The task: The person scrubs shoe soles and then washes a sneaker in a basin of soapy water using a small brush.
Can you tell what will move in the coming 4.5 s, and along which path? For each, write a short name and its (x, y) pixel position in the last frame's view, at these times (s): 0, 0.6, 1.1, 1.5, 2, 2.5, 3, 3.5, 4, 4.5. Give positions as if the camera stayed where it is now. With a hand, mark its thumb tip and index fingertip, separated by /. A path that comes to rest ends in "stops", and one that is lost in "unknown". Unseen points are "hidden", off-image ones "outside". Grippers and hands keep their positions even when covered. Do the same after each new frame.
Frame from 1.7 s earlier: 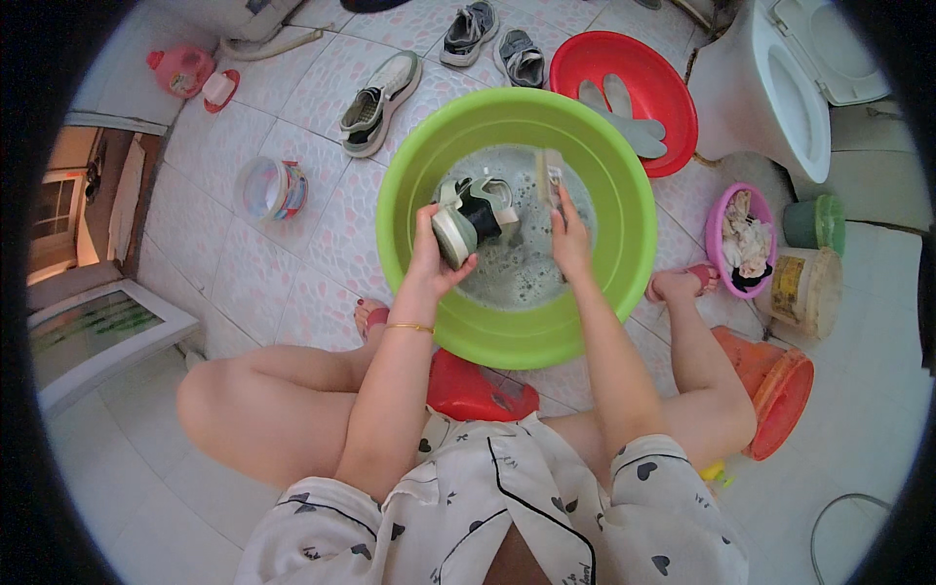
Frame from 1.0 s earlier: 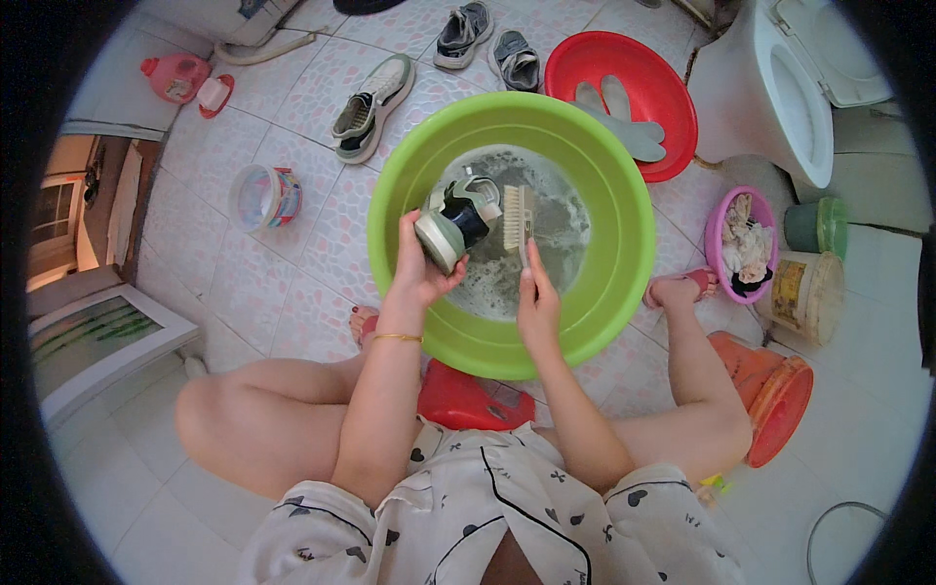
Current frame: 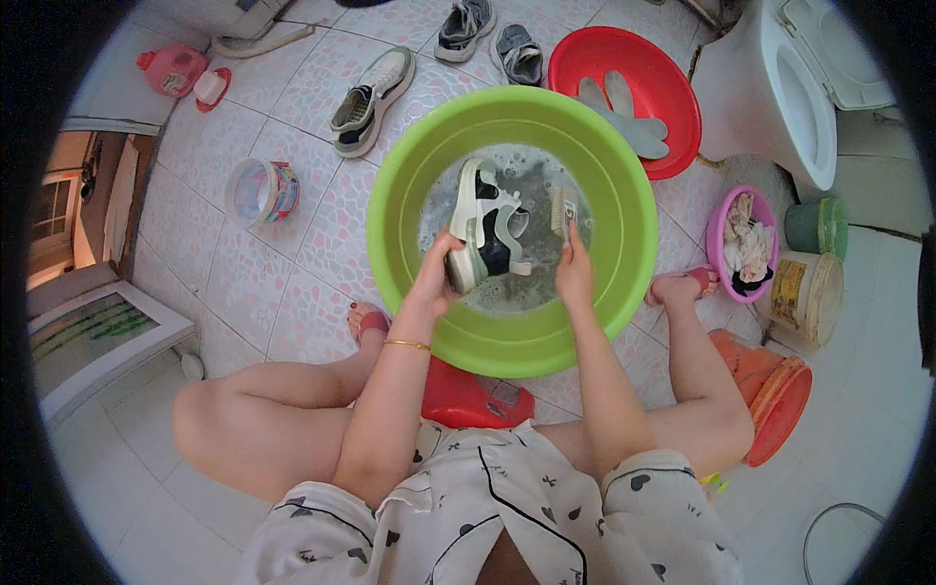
white, black and green sneaker: (484, 227) (473, 230) (485, 228) (491, 214) (488, 226) (491, 227) (491, 219) (488, 211) (500, 209) (493, 215)
small scrub brush: (565, 218) (544, 230) (469, 270) (472, 191) (456, 262) (463, 279) (458, 255) (461, 211) (483, 191) (466, 247)
left hand: (457, 235)/(472, 238) (437, 230)/(459, 237) (447, 250)/(479, 256) (457, 249)/(485, 251) (448, 243)/(476, 249) (448, 248)/(472, 255) (451, 244)/(474, 251) (454, 233)/(476, 244) (456, 238)/(481, 247) (450, 241)/(475, 250)
right hand: (567, 242)/(575, 214) (545, 261)/(553, 233) (481, 318)/(474, 276) (482, 235)/(477, 196) (473, 314)/(462, 272) (475, 334)/(467, 294) (478, 311)/(463, 270) (476, 262)/(467, 223) (488, 241)/(482, 202) (486, 286)/(478, 246)

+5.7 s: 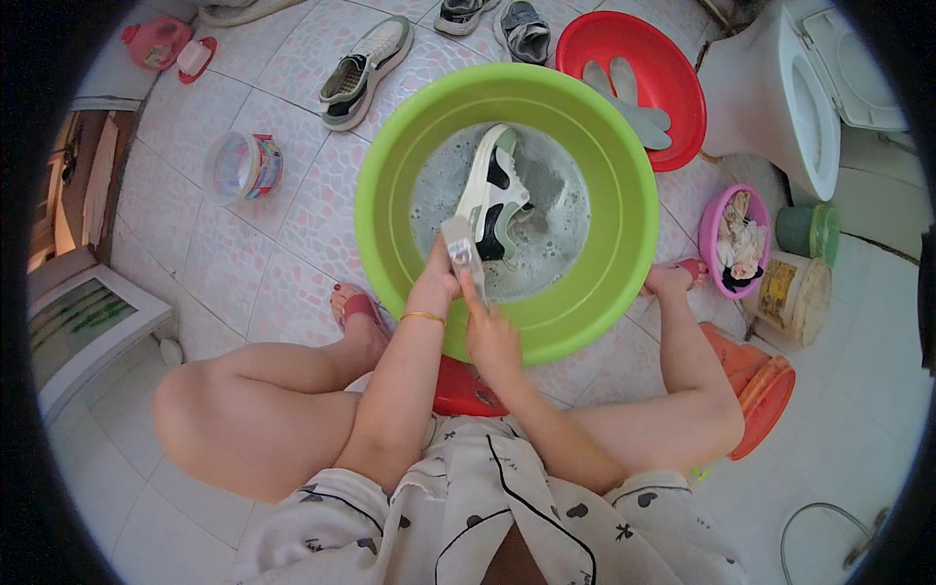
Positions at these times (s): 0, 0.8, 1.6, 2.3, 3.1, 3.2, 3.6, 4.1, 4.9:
white, black and green sneaker: (491, 195) (484, 195) (479, 222) (472, 250) (472, 245) stops
small scrub brush: (462, 253) (547, 182) (526, 199) (486, 160) (471, 220) (472, 224) (461, 196) (457, 190) (460, 189)
left hand: (444, 218)/(468, 230) (471, 221)/(428, 201) (479, 231)/(449, 189) (483, 251)/(457, 223) (478, 250)/(452, 229) (479, 250)/(450, 230) (483, 252)/(449, 229) stops
right hand: (478, 288)/(471, 245) (541, 215)/(556, 185) (524, 245)/(540, 209) (486, 190)/(484, 161) (480, 269)/(478, 227) (482, 270)/(477, 227) (472, 250)/(467, 206) (471, 241)/(466, 198) (474, 239)/(467, 197)

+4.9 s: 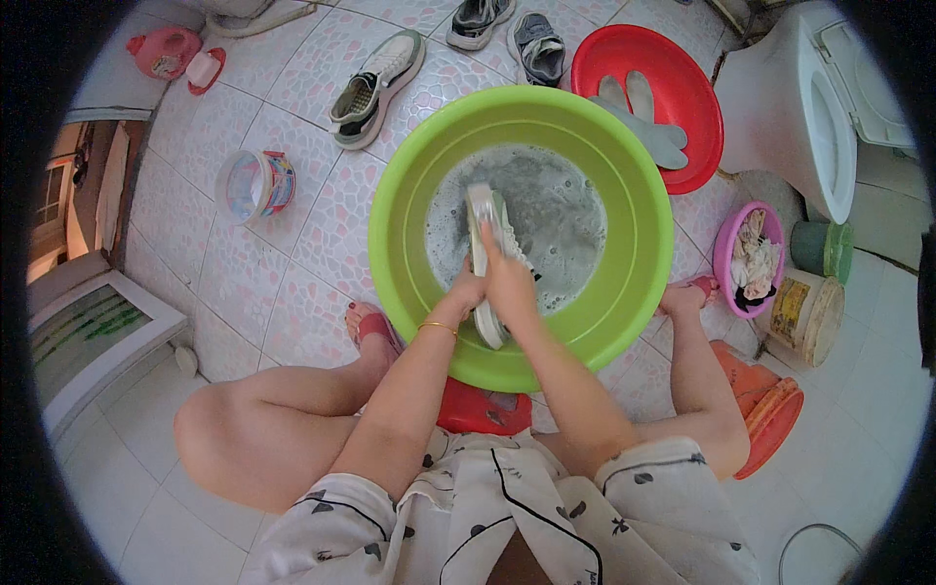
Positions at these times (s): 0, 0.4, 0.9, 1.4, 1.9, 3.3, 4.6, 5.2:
small scrub brush: (483, 212) (484, 251) (479, 230) (478, 181) (513, 170) (489, 205) (520, 187) (548, 222)
right hand: (495, 262)/(489, 220) (499, 295)/(492, 253) (497, 279)/(487, 237) (489, 230)/(482, 193) (508, 211)/(508, 175) (499, 254)/(499, 210) (530, 209)/(530, 195) (550, 247)/(559, 240)

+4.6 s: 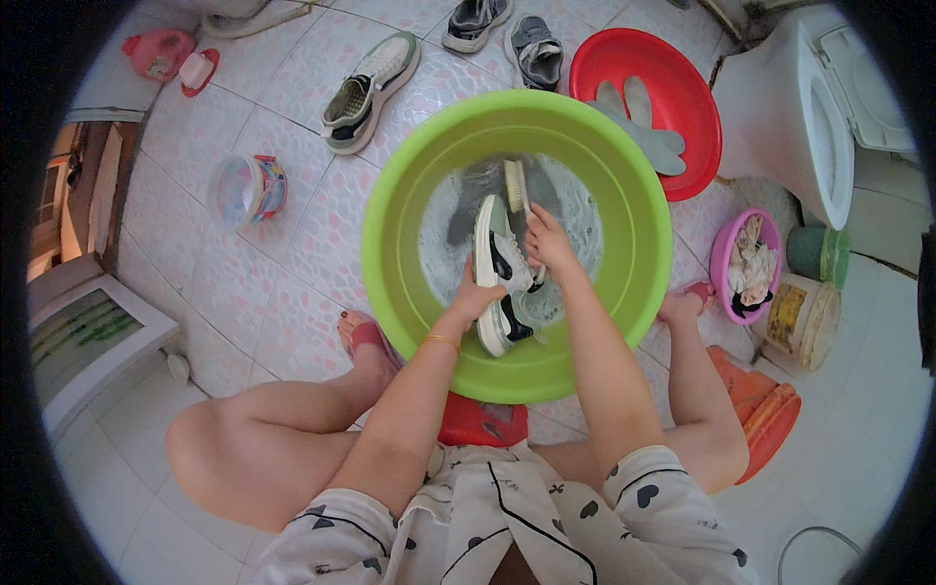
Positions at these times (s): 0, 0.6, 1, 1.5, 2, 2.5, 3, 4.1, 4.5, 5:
white, black and green sneaker: (502, 273) (502, 274) (497, 272) (496, 272) (497, 270) (503, 270) (502, 271) (494, 267) (506, 262) (484, 266)
small scrub brush: (519, 195) (547, 230) (552, 229) (552, 229) (552, 229) (552, 229) (556, 230) (502, 189) (488, 257) (489, 204)
right hand: (528, 217)/(528, 202) (549, 255)/(557, 248) (573, 253)/(576, 250) (552, 238)/(540, 240) (519, 258)/(517, 238) (559, 273)/(581, 251) (554, 273)/(571, 255) (505, 226)/(506, 201) (500, 300)/(499, 268) (502, 246)/(503, 220)

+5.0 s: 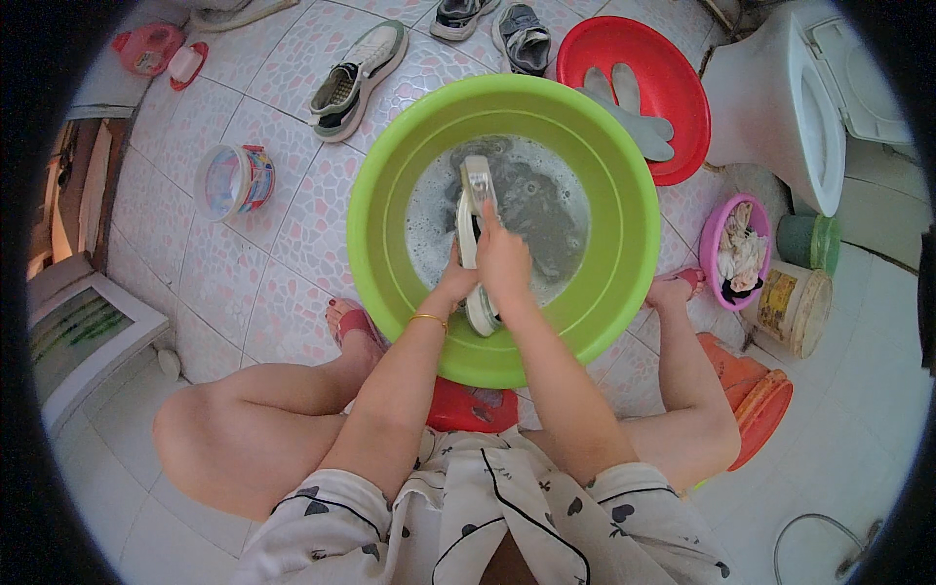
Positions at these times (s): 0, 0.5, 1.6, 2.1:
white, black and green sneaker: (475, 252) (490, 252) (525, 219) (526, 223)
small scrub brush: (480, 187) (537, 254) (594, 209) (598, 208)
left hand: (498, 266)/(459, 231) (496, 265)/(478, 238) (534, 229)/(513, 202) (476, 201)/(514, 209)
right hand: (493, 231)/(494, 204) (563, 293)/(564, 281) (562, 250)/(572, 254) (561, 245)/(573, 256)

